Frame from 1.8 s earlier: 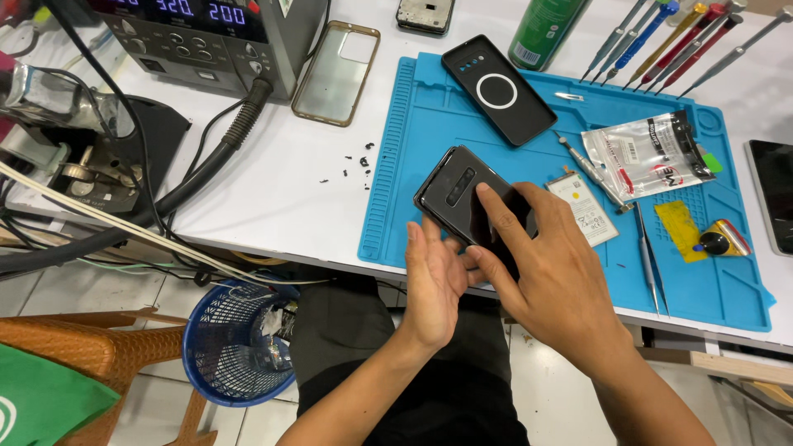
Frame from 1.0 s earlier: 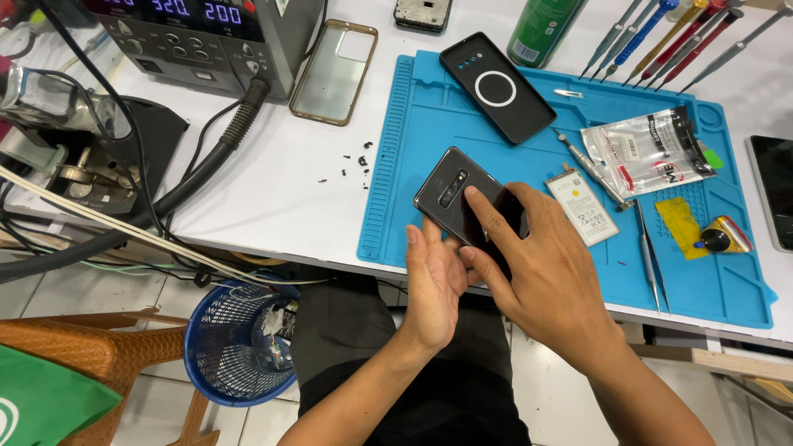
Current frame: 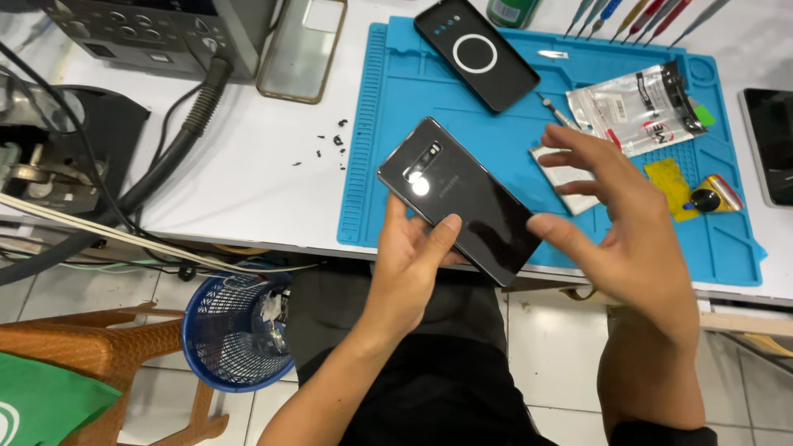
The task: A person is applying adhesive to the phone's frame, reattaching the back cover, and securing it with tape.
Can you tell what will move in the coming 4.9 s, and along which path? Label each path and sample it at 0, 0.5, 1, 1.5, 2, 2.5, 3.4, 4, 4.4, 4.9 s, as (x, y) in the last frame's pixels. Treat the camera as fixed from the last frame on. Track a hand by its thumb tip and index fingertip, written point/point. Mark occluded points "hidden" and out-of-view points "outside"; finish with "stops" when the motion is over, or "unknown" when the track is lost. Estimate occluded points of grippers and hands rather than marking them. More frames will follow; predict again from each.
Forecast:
dark gray Samsung smartphone: (461, 202) (463, 198) (464, 206) (456, 217) (485, 237) (548, 210) (528, 210) (420, 238) (374, 243) (396, 256)
left hand: (458, 224)/(430, 169) (464, 232)/(435, 171) (467, 238)/(431, 178) (465, 252)/(432, 191) (500, 269)/(485, 213) (532, 293)/(520, 249) (530, 253)/(500, 227) (416, 238)/(407, 240) (372, 234)/(373, 238) (391, 253)/(395, 239)
right hand: (532, 223)/(550, 139) (555, 228)/(515, 215) (525, 272)/(513, 244) (514, 276)/(526, 280) (509, 229)/(500, 233) (569, 196)/(547, 196) (559, 211)/(535, 216) (441, 224)/(436, 220) (407, 235)/(406, 232) (423, 249)/(426, 258)

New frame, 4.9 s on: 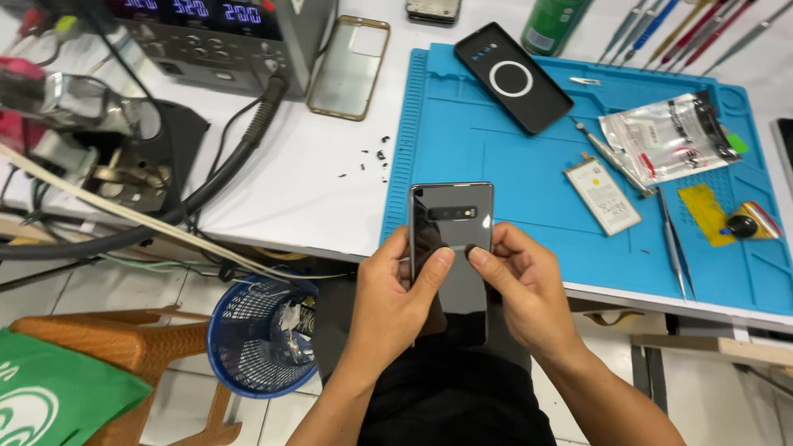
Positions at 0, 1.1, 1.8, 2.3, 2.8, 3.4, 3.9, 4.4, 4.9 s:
dark gray Samsung smartphone: (450, 263) (456, 260) (455, 265) (520, 265) (571, 265) (498, 262) (443, 263) (427, 266) (423, 263)
pink tape dispenser: hidden outside outside (252, 228) (506, 192) (505, 173) (494, 185) (475, 188) (475, 188)
left hand: (447, 259)/(449, 247) (2, 136)/outside outside (248, 270)/(193, 237) (518, 236)/(475, 213) (510, 254)/(495, 227) (439, 241)/(431, 231) (418, 242)/(409, 236) (411, 240)/(402, 237)
right hand: (476, 258)/(477, 267) (478, 247)/(473, 235) (476, 253)/(473, 241) (549, 260)/(541, 248) (603, 258)/(591, 250) (523, 270)/(513, 263) (469, 230)/(523, 187) (505, 204)/(507, 200) (507, 201)/(502, 211)

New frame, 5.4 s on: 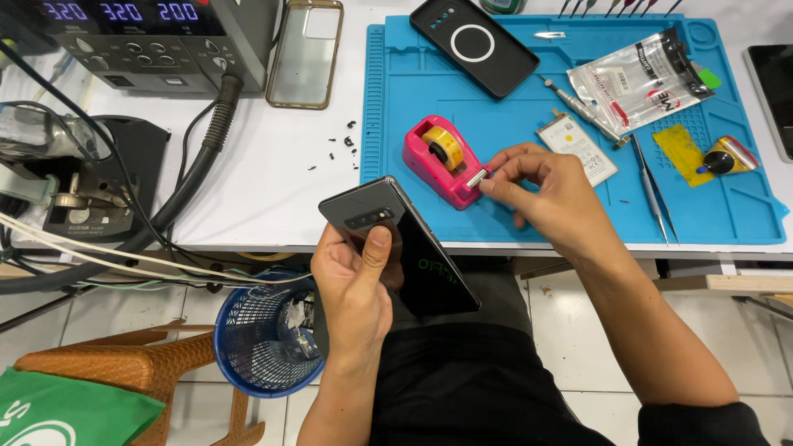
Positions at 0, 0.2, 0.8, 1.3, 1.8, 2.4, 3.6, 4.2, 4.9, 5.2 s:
dark gray Samsung smartphone: (401, 249) (402, 247) (413, 249) (405, 239) (425, 201) (403, 207) (395, 229) (393, 245) (383, 227) (426, 218)
left hand: (384, 228)/(375, 224) (384, 227)/(375, 221) (399, 224)/(390, 221) (389, 223)/(381, 203) (463, 268)/(431, 210) (453, 279)/(409, 227) (452, 286)/(410, 254) (464, 294)/(434, 290) (438, 272)/(393, 244) (266, 280)/(369, 219)
right hand: (487, 194)/(491, 198) (489, 189)/(494, 194) (494, 192)/(498, 197) (487, 283)/(481, 212) (507, 276)/(547, 186) (531, 294)/(535, 285) (506, 283)/(506, 264) (526, 265)/(526, 288) (481, 297)/(471, 254) (511, 232)/(499, 224)

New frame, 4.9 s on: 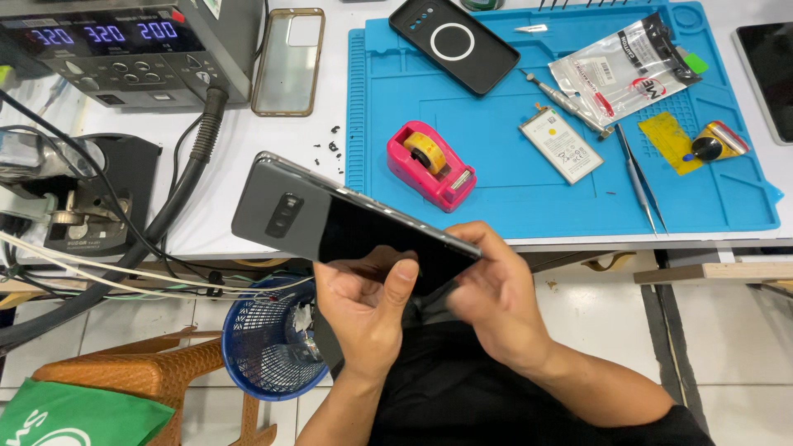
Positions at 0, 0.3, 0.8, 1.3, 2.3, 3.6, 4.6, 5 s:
dark gray Samsung smartphone: (354, 230) (395, 221) (408, 283) (391, 293) (386, 318) (410, 276) (421, 287) (425, 295)
left hand: (410, 273)/(368, 247) (242, 287)/(337, 223) (409, 265)/(402, 231) (404, 251)/(386, 244) (379, 276)/(382, 269) (439, 266)/(404, 258) (441, 283)/(406, 244) (441, 277)/(418, 252)
right hand: (451, 296)/(445, 254) (479, 231)/(470, 223) (495, 197)/(457, 174) (461, 182)/(456, 180) (493, 199)/(498, 203) (444, 242)/(450, 229) (451, 253)/(464, 274) (461, 239)/(469, 274)

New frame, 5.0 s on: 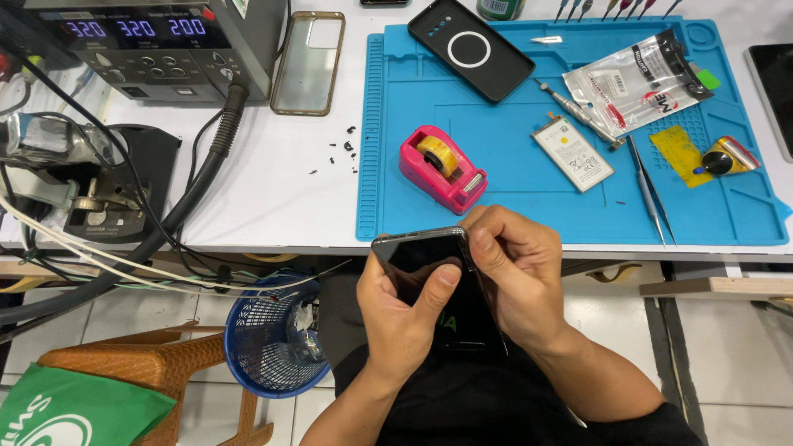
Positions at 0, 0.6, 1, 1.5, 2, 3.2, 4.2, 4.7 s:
dark gray Samsung smartphone: (439, 291) (447, 317) (403, 253) (384, 215) (372, 225) (378, 224) (371, 221) (370, 232)
left hand: (455, 275)/(432, 251) (444, 273)/(441, 259) (403, 220)/(384, 211) (399, 234)/(376, 211) (388, 251)/(362, 221) (391, 248)/(368, 222) (401, 251)/(370, 231) (401, 268)/(369, 246)
right hand: (477, 237)/(483, 273) (496, 242)/(472, 281) (438, 287)/(443, 285) (481, 180)/(486, 163) (470, 184)/(469, 186) (488, 196)/(497, 199) (478, 267)/(479, 263) (464, 284)/(473, 250)

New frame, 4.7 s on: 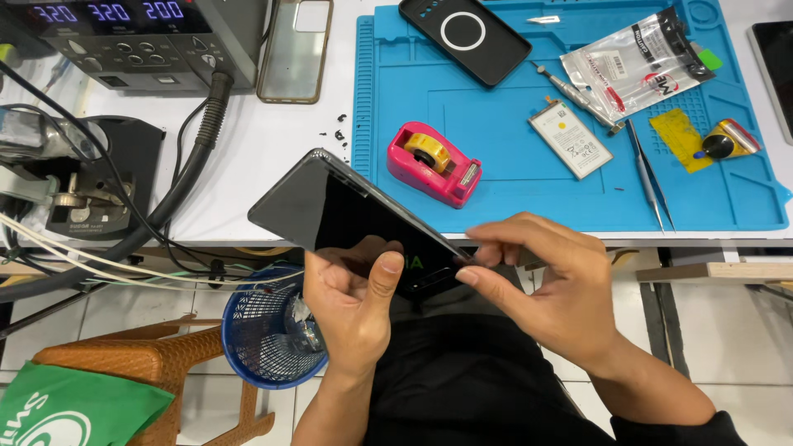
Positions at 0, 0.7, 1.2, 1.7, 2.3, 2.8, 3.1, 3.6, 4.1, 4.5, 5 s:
dark gray Samsung smartphone: (362, 227) (346, 288) (345, 319) (344, 279) (371, 244) (464, 241) (489, 284) (460, 273) (446, 290) (420, 304) (402, 304)
left hand: (395, 263)/(361, 240) (391, 305)/(352, 293) (392, 322)/(351, 309) (391, 303)/(368, 279) (392, 277)/(376, 246) (435, 271)/(395, 229) (464, 299)/(470, 249) (452, 310)/(448, 258) (450, 293)/(451, 285) (391, 288)/(402, 284) (366, 283)/(386, 277)
right hand: (460, 279)/(468, 243) (469, 318)/(477, 298) (472, 330)/(477, 304) (481, 288)/(478, 300) (543, 252)/(479, 274) (537, 249)/(532, 235) (519, 233)/(514, 221) (493, 281)/(495, 274) (479, 320)/(466, 292) (466, 171)/(461, 172) (467, 169)/(468, 180)

